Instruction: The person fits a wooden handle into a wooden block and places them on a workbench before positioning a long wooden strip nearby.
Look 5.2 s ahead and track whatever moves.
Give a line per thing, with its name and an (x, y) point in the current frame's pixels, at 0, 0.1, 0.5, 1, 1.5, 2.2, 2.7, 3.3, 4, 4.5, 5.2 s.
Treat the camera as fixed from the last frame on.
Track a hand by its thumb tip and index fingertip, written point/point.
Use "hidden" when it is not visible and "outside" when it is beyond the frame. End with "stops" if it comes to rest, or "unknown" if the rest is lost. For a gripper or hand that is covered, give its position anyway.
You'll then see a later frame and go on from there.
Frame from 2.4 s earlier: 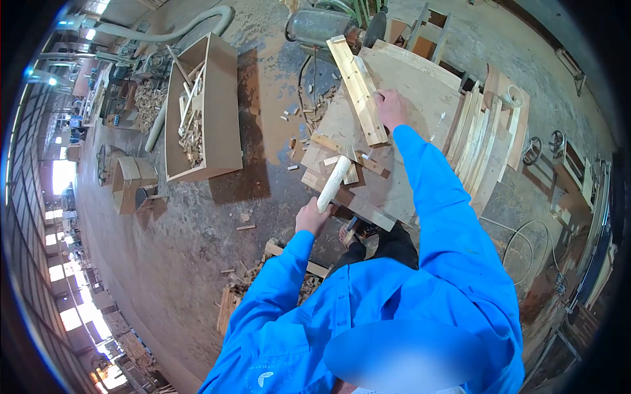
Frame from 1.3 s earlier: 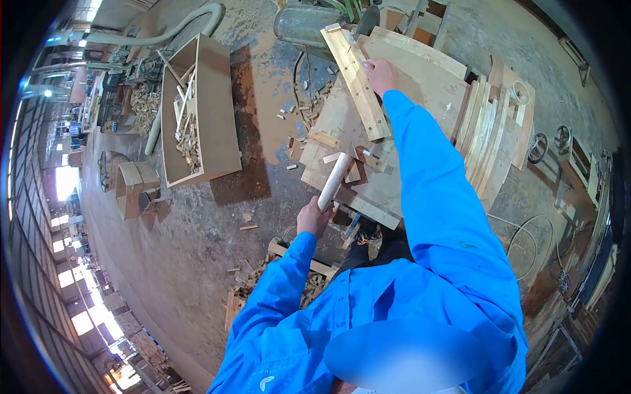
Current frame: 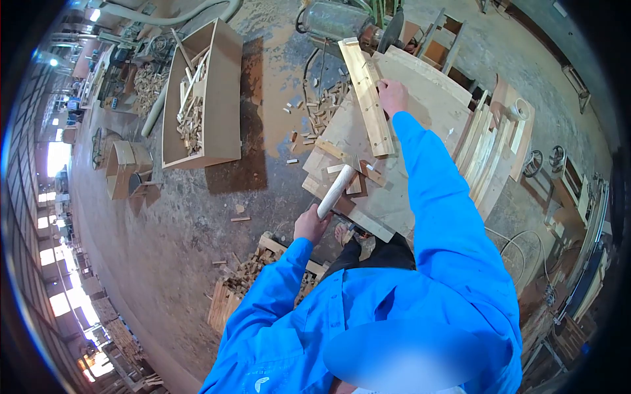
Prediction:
pale round wooden handle: (336, 191) (335, 193) (337, 192) (338, 183) (340, 179) (350, 174) (335, 199) (341, 191) (330, 196) (336, 180) (341, 176)
short wooden block: (375, 72) (373, 68) (372, 66) (376, 62) (380, 60) (334, 197) (269, 255) (190, 213) hidden hidden hidden
long wooden strip: hidden hidden hidden hidden hidden hidden hidden hidden (456, 179) (447, 161) (400, 102)
left hand: (330, 214)/(319, 214) (329, 216)/(318, 216) (329, 216)/(319, 214) (335, 205)/(324, 205) (338, 202)/(325, 202) (319, 214)/(312, 201) (269, 255)/(273, 253) (195, 226)/(198, 220) (283, 230)/(285, 228) (324, 207)/(319, 198) (337, 200)/(324, 198)
right hand: (379, 82)/(379, 83) (376, 78)/(377, 79) (374, 73)/(375, 73) (377, 65)/(378, 66) (377, 65)/(384, 68) (339, 206)/(342, 201) (279, 235)/(279, 223) (284, 234)/(294, 220) (419, 229)/(437, 218) (410, 219)/(425, 204) (412, 144)/(417, 132)

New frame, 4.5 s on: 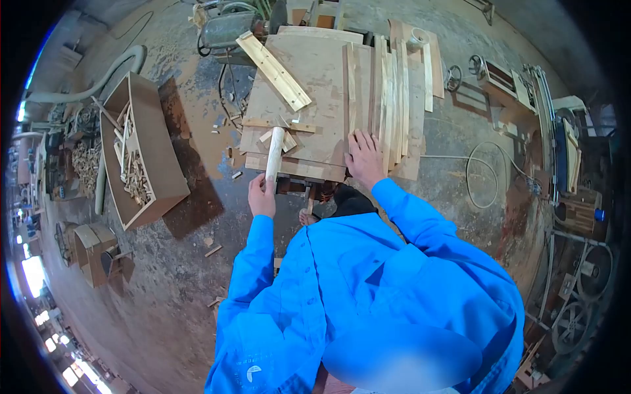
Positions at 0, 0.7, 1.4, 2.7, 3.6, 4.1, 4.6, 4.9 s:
pale round wooden handle: (274, 158) (276, 153) (279, 151) (278, 143) (279, 151) (279, 134) (278, 139) (277, 152)
long wooden strip: (352, 89) (298, 67) (279, 62) (292, 52) (282, 60) (285, 45) (286, 49) (288, 57)
left hand: (270, 177)/(263, 175) (279, 166)/(268, 172) (279, 157)/(269, 168) (281, 149)/(269, 153) (280, 157)/(270, 165) (282, 137)/(271, 144) (283, 142)/(271, 149) (280, 157)/(269, 165)
right hand: (347, 153)/(353, 134) (321, 95)/(322, 84) (296, 84)/(300, 76) (308, 71)/(309, 65) (288, 67)/(290, 66) (293, 51)/(294, 52) (296, 57)/(301, 56) (297, 69)/(301, 64)

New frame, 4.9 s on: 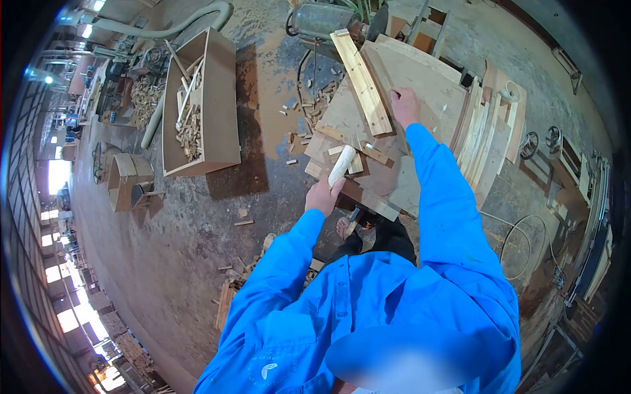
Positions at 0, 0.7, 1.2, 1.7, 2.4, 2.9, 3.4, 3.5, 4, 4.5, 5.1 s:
pale round wooden handle: (341, 167) (341, 168) (343, 163) (347, 155) (341, 167) (341, 166) (348, 152) (350, 149) (348, 151) (339, 170) (337, 177)
long wooden strip: (382, 76) (371, 70) (372, 64) (385, 68) (370, 67) (371, 65) (375, 54) (376, 52) (405, 85) (407, 108) (367, 74)
left hand: (343, 180)/(329, 182) (341, 182)/(329, 184) (343, 177)/(332, 178) (348, 169)/(335, 169) (341, 181)/(329, 184) (343, 180)/(329, 183) (349, 165)/(336, 168) (351, 162)/(338, 166) (351, 165)/(336, 169) (342, 183)/(327, 185) (338, 191)/(325, 194)
right hand: (387, 93)/(392, 88) (375, 80)/(376, 78) (375, 73)/(377, 71) (391, 67)/(392, 67) (376, 79)/(376, 76) (373, 71)/(374, 69) (378, 60)/(378, 58) (378, 59)/(379, 58) (413, 85)/(415, 77) (419, 95)/(412, 90) (366, 86)/(376, 87)

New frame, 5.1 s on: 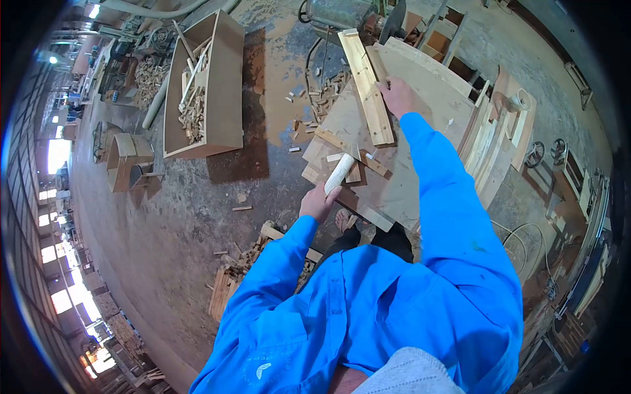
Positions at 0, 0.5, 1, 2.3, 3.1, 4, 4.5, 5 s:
pale round wooden handle: (339, 174) (341, 171) (351, 153) (344, 165) stops
long wooden strip: (379, 71) (378, 68) (387, 55) (381, 60) (385, 54) (392, 58) (380, 54) (381, 51)
left hand: (339, 188)/(325, 190) (342, 185)/(329, 187) (351, 168)/(337, 169) (344, 180)/(330, 181) stops
right hand: (377, 84)/(387, 85) (377, 83)/(385, 82) (385, 67)/(393, 67) (383, 69)/(385, 68) (385, 61)/(386, 60) (396, 70)/(399, 69) (380, 61)/(381, 60) (381, 57)/(382, 56)

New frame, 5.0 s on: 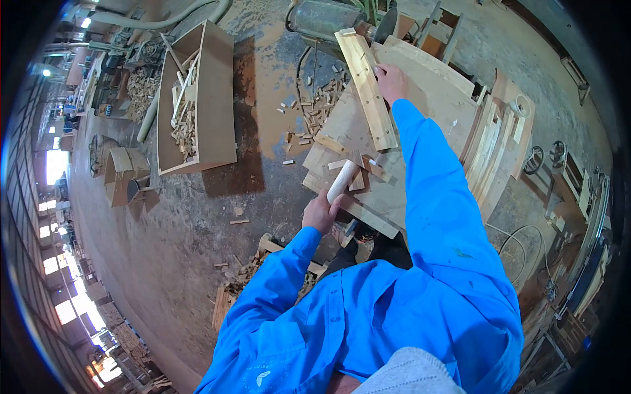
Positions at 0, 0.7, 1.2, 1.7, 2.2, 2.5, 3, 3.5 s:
long wooden strip: (376, 61) (387, 60) (381, 68) (369, 61) (368, 58) (370, 57) (375, 51) (386, 78)
right hand: (376, 68)/(377, 67) (393, 61)/(395, 62) (386, 77)/(389, 75) (371, 69)/(374, 68) (368, 64)/(371, 63) (369, 62)/(372, 61) (374, 55)/(376, 55) (383, 80)/(389, 81)

